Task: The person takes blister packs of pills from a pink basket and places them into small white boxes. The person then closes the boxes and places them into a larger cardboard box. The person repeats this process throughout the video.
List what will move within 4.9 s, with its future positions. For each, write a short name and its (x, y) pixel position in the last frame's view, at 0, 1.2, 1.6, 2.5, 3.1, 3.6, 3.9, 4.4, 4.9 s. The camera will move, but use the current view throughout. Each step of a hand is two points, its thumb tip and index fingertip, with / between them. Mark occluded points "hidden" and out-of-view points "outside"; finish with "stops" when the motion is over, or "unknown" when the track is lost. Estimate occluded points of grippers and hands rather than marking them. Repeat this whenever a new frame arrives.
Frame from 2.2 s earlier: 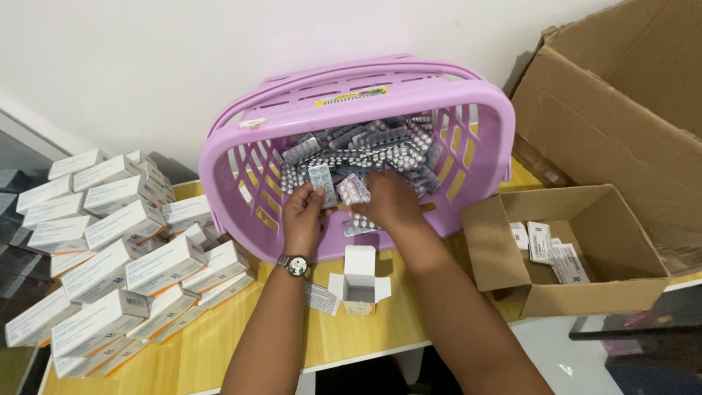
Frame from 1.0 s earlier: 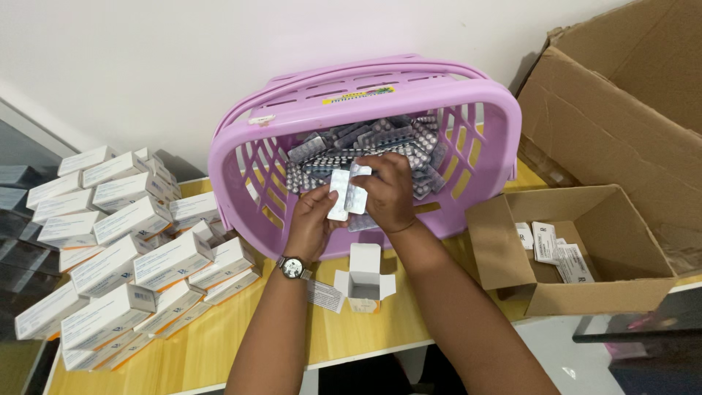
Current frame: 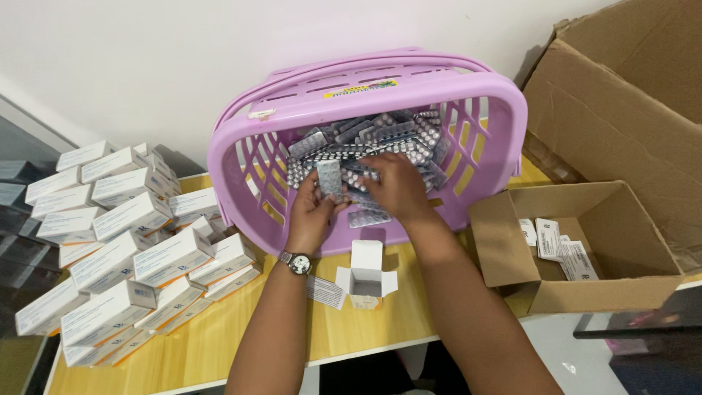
silver pill blister pack: hidden (339, 167) (344, 185) hidden hidden hidden hidden hidden hidden
silver pill blister pack: hidden hidden hidden (354, 158) (333, 181) (351, 182) (338, 183) hidden hidden
silver pill blister pack: hidden hidden hidden (372, 199) hidden hidden hidden (373, 196) (357, 173)
left hand: (335, 199)/(330, 169) (326, 193)/(321, 169) (327, 202)/(335, 174) (326, 191)/(328, 178) (321, 191)/(326, 170) (320, 188)/(323, 172) (326, 188)/(337, 177) stops
right hand: (368, 177)/(362, 162) (359, 164)/(353, 157) (353, 169)/(351, 161) (367, 162)/(365, 158) (352, 187)/(338, 177) (347, 176)/(351, 160) (341, 183)/(344, 175) (372, 203)/(375, 184) (364, 161)/(365, 155)

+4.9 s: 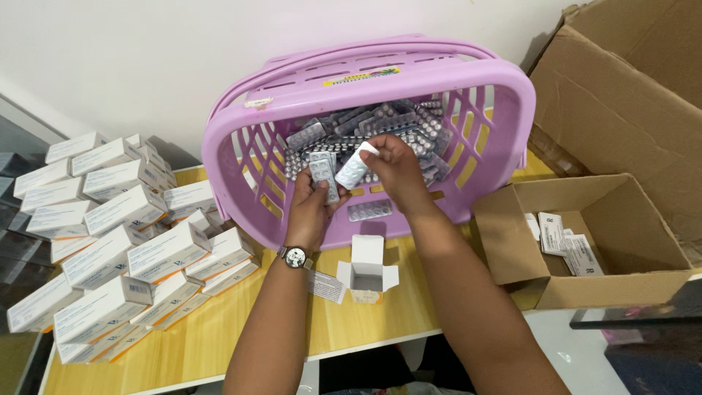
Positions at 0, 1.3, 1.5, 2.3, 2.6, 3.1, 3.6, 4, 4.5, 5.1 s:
silver pill blister pack: (370, 210) (361, 208) (353, 191) (336, 169) hidden hidden hidden hidden hidden hidden
silver pill blister pack: hidden hidden hidden hidden (355, 161) (354, 165) (349, 162) (345, 158) (333, 170) hidden
left hand: (325, 181)/(324, 166) (318, 173)/(319, 174) (323, 181)/(322, 173) (318, 175)/(323, 171) (336, 186)/(324, 174) (338, 187)/(322, 179) (333, 185)/(322, 178) (331, 183)/(321, 178) (327, 183)/(297, 155) (331, 185)/(311, 165)
right hand: (362, 154)/(364, 148) (372, 223)/(366, 199) (363, 206)/(364, 193) (355, 170)/(341, 163) (369, 184)/(369, 162) (363, 184)/(364, 166) (361, 165)/(360, 151) (360, 167)/(358, 147) (352, 173)/(342, 166) (366, 182)/(366, 173)

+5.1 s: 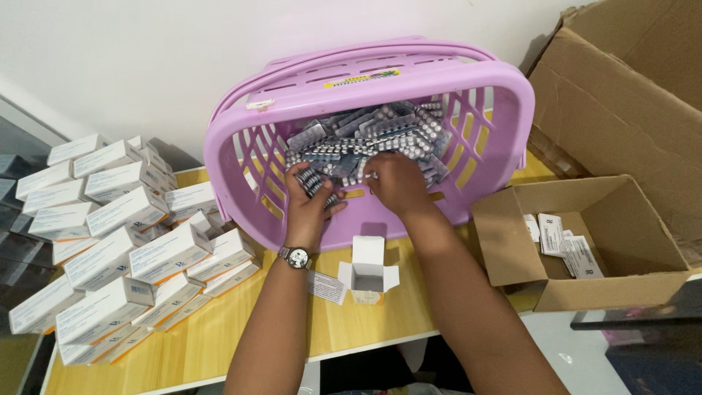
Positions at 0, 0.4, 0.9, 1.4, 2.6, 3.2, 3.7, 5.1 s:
stack of pill blister packs: (315, 185) (315, 186) (316, 187) (306, 183) (305, 185) (307, 182) (308, 182) (333, 185)
silver pill blister pack: (365, 176) (363, 162) (348, 152) (341, 169) hidden hidden hidden hidden
silver pill blister pack: hidden hidden hidden hidden (348, 172) (322, 179) hidden hidden
left hand: (330, 185)/(310, 166) (332, 186)/(312, 166) (327, 183)/(311, 164) (315, 177)/(292, 155) (316, 182)/(294, 162) (319, 177)/(298, 156) (320, 180)/(298, 155) (348, 201)/(315, 156)
right hand: (365, 182)/(365, 173) (376, 156)/(367, 147) (364, 155)/(360, 145) (365, 179)/(355, 167) (365, 170)/(365, 165) (341, 181)/(334, 175) (368, 162)/(362, 158) (329, 204)/(325, 158)

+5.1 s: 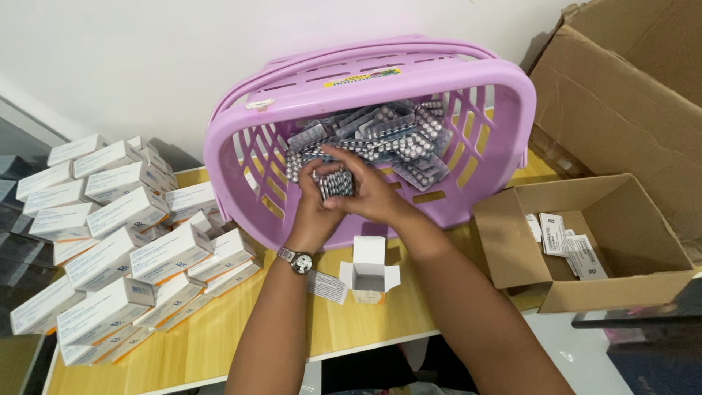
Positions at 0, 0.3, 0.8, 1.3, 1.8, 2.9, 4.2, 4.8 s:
stack of pill blister packs: (335, 184) (338, 192) (376, 246) (381, 251) (366, 264) (384, 250) (390, 245) (376, 247)
small white medicine box: (369, 279) (369, 279) (369, 279) (376, 275) (372, 273) (382, 269) stops
left hand: (350, 201)/(316, 156) (351, 207)/(307, 151) (350, 312)/(354, 221) (382, 294)/(349, 215) (386, 287)/(355, 217) (390, 285)/(367, 222) (389, 283)/(369, 222) (387, 281)/(352, 217)
right hand: (330, 204)/(326, 158) (325, 213)/(315, 184) (364, 247)/(359, 212) (364, 255)/(363, 227) (351, 279)/(347, 249) (374, 254)/(369, 229) (375, 263)/(379, 231) (363, 271)/(362, 233)

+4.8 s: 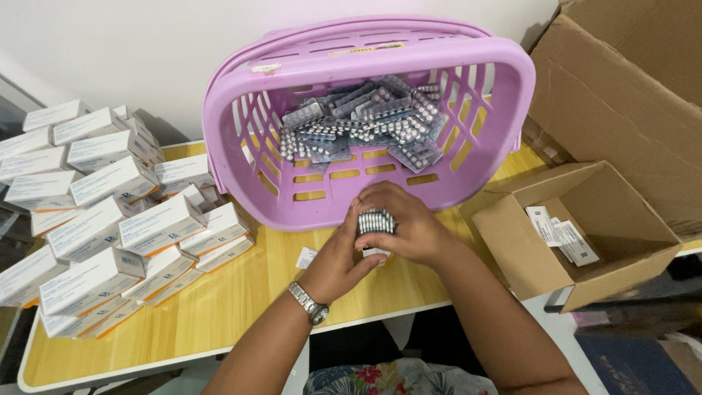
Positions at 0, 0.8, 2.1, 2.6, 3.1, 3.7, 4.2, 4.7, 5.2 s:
stack of pill blister packs: (376, 223) (373, 238) (347, 230) (353, 238) (362, 236) (372, 235) hidden hidden hidden
small white medicine box: (375, 248) (375, 239) (346, 229) (355, 233) (356, 233) (373, 237) (375, 241) (372, 243) (378, 244)
folded paper leaflet: (307, 258) (307, 258) (365, 221) (364, 230) (357, 231) hidden hidden hidden hidden
left hand: (382, 260)/(351, 195) (381, 260)/(346, 193) (352, 241)/(334, 199) (361, 248)/(349, 206) (364, 252)/(353, 207) (381, 254)/(351, 228) (382, 257)/(357, 237) (382, 258)/(355, 233) (382, 261)/(372, 236)
right hand: (362, 247)/(363, 209) (371, 275)/(360, 222) (396, 232)/(383, 222) (385, 242)/(369, 233) (379, 245)/(363, 235) (410, 223)/(407, 212) (389, 232)/(385, 207) (378, 241)/(374, 232) (380, 260)/(377, 249)

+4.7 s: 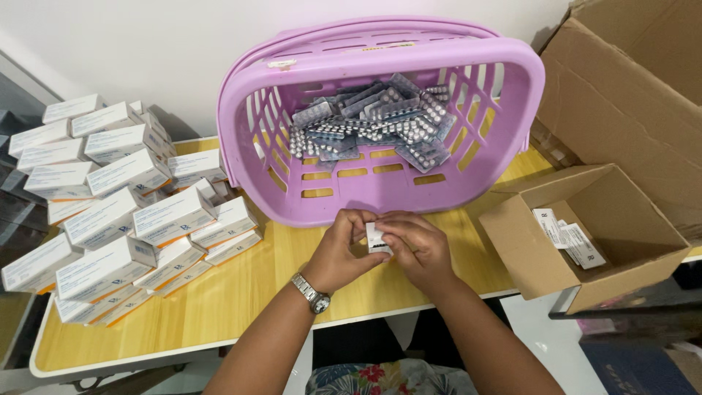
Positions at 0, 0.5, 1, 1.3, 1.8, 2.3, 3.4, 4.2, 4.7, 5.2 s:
small white medicine box: (378, 238) (384, 238) (331, 242) (224, 272) (259, 263) (259, 263) hidden hidden hidden hidden
small open cardboard box: (579, 235) (579, 235) (579, 235) (579, 235) (579, 235) (586, 239) (603, 225) stops
large torn cardboard box: (634, 97) (634, 97) (634, 97) (634, 97) (634, 97) (634, 97) outside outside outside outside
white and orange medicine box: hidden hidden hidden hidden hidden hidden hidden outside (695, 160) outside
left hand: (387, 254)/(361, 228) (387, 257)/(378, 232) (334, 263)/(329, 237) (223, 294)/(243, 265) (399, 267)/(412, 243) (551, 287)/(573, 280) outside (657, 196)/(673, 208) (634, 200)/(653, 207) (638, 195)/(662, 201)
right hand: (384, 236)/(380, 227) (385, 255)/(383, 244) (380, 258)/(382, 232) (373, 273)/(373, 258) (491, 332)/(492, 333) (590, 258)/(560, 204) outside outside (701, 190)/(692, 154) outside

